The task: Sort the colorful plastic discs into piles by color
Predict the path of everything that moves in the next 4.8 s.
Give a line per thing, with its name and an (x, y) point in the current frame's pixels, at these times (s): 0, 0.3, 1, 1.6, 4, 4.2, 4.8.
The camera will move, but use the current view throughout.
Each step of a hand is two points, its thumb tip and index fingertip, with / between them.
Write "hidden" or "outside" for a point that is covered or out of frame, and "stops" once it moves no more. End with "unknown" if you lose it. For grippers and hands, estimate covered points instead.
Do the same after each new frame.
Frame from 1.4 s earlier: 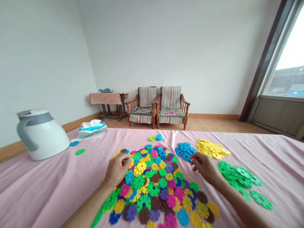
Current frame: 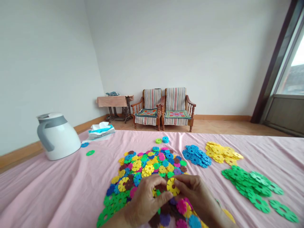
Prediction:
yellow plastic disc: (173, 186) (169, 189) (174, 181) (227, 156) hidden hidden hidden
left hand: (173, 193)/(168, 194) (171, 185)/(165, 197) (165, 180)/(160, 198) (154, 168)/(153, 179) (151, 165)/(149, 176) (149, 164)/(148, 175) (138, 155)/(139, 162)
right hand: (171, 182)/(169, 191) (174, 181)/(170, 198) (177, 178)/(180, 187) (222, 149)/(223, 151) unknown

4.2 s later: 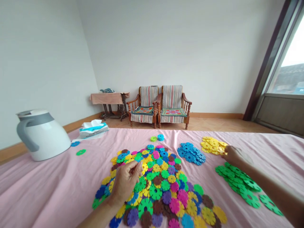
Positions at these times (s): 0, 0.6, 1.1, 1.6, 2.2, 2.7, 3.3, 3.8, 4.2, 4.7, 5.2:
yellow plastic disc: (141, 170) (141, 170) (147, 170) (170, 178) (216, 153) hidden hidden hidden hidden hidden hidden
yellow plastic disc: hidden hidden hidden (141, 173) (141, 173) (141, 173) (139, 174) (160, 184) (163, 181) (188, 164) hidden
left hand: (142, 163)/(141, 174) (130, 154)/(132, 162) (133, 156)/(134, 165) (133, 157)/(134, 165) (133, 158)/(134, 165) (132, 156)/(132, 164) (126, 153)/(128, 160) (128, 157)/(127, 162) (142, 166)/(142, 169) (142, 165)/(143, 171) (138, 162)/(139, 167)
right hand: (222, 153)/(224, 154) (149, 175)/(143, 172) (147, 177)/(148, 181) (169, 175)/(175, 186) (212, 152)/(212, 153) (190, 158)/(188, 159) (148, 180)/(136, 176) (162, 187)/(161, 191) (166, 180)/(163, 185) (190, 162)/(192, 166) (211, 149)/(211, 152)

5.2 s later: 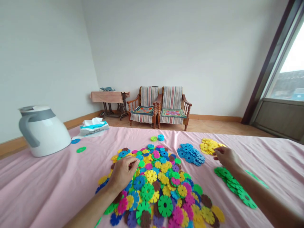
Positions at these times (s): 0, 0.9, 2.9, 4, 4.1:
right hand: (211, 150)/(210, 153) (161, 183)/(157, 187) (161, 185)/(148, 182) unknown

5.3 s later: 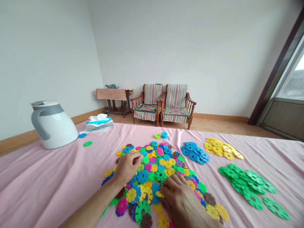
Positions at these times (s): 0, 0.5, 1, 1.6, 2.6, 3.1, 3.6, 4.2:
yellow plastic disc: hidden (171, 185) (171, 185) (171, 187) (220, 149) hidden hidden hidden
left hand: (143, 156)/(143, 163) (142, 156)/(144, 160) (142, 156)/(144, 160) (143, 157)/(143, 162) (143, 156)/(143, 161) (136, 150)/(137, 155) (134, 153)/(135, 156) (118, 207)/(131, 166)

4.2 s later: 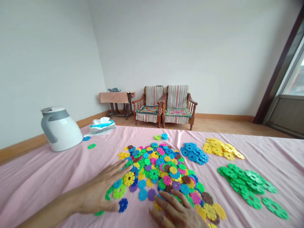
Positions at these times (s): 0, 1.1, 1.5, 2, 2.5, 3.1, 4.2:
heap of mixed-color plastic discs: (161, 179) (163, 176) (163, 175) (163, 175) (165, 177) (164, 178) (167, 181)
left hand: (119, 205)/(131, 167) (163, 183)/(168, 162) (149, 152)/(150, 146) (158, 142)/(161, 144) (169, 152)/(171, 155) (169, 149)/(178, 147) outside/(154, 179)
right hand: (161, 222)/(152, 211) (168, 205)/(165, 182) (170, 202)/(167, 184) (170, 202)/(166, 184) (170, 199)/(167, 184) (174, 196)/(168, 185) (172, 203)/(166, 185)

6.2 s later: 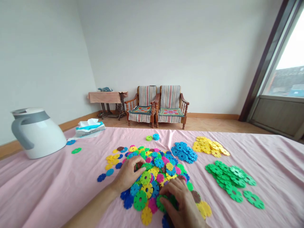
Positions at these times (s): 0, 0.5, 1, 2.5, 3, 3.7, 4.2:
green plastic disc: hidden (176, 204) (165, 189) (161, 186) (113, 165) (66, 145) (66, 145)
left hand: (144, 168)/(145, 167) (148, 168)/(151, 167) (156, 187)/(165, 182) (165, 187)/(160, 184) unknown
right hand: (162, 197)/(161, 201) (216, 163)/(218, 169) (166, 184)/(166, 195) (165, 185)/(163, 198) unknown

